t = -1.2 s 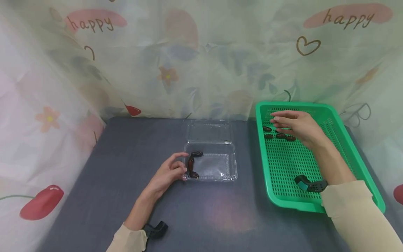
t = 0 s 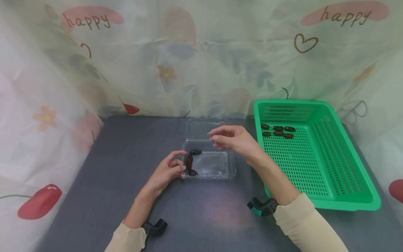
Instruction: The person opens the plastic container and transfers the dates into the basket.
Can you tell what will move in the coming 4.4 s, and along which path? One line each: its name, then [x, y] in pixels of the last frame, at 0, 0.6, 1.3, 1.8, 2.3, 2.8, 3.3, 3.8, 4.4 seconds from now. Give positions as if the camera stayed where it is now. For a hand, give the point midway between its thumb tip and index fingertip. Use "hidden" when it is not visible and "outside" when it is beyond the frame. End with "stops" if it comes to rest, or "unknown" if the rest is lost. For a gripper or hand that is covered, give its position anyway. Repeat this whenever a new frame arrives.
dark brown date: [193, 173] [193, 173] [193, 173] [193, 173] [190, 172] [191, 168] [194, 160] [201, 152] [234, 138]
right hand: [211, 137] [201, 153] [196, 162] [194, 169] [192, 171] [192, 165] [194, 158] [202, 151] [233, 138]

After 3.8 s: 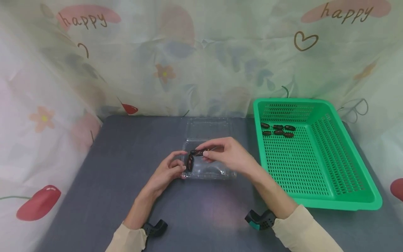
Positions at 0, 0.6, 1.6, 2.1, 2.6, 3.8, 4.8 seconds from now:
dark brown date: [200, 153] [234, 138] [268, 121] [268, 128] [269, 136] [269, 141] [268, 141]
right hand: [201, 151] [233, 138] [268, 120] [270, 126] [270, 134] [270, 132] [256, 120]

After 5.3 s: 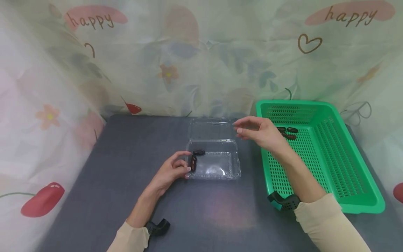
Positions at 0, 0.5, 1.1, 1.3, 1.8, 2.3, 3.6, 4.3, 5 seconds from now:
dark brown date: [199, 152] [199, 152] [199, 152] [199, 152] [199, 152] [197, 154] [193, 153] [194, 143] [225, 129]
right hand: [234, 128] [213, 135] [203, 144] [203, 145] [202, 150] [199, 155] [194, 152] [197, 140] [228, 129]

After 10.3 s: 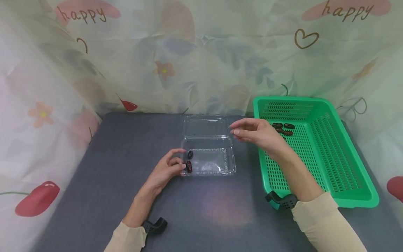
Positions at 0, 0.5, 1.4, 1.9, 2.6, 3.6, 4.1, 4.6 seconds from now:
dark brown date: [189, 167] [189, 167] [189, 167] [189, 168] [189, 167] [218, 140] [250, 136] [269, 140]
right hand: [231, 130] [210, 141] [195, 158] [191, 165] [191, 162] [219, 137] [249, 134] [269, 137]

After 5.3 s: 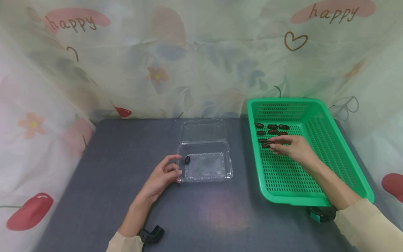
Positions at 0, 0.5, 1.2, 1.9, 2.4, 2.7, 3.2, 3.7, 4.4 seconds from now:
right hand: [268, 143] [268, 146] [269, 148] [262, 146] [248, 141] [230, 143] [204, 149] [193, 153] [188, 157]

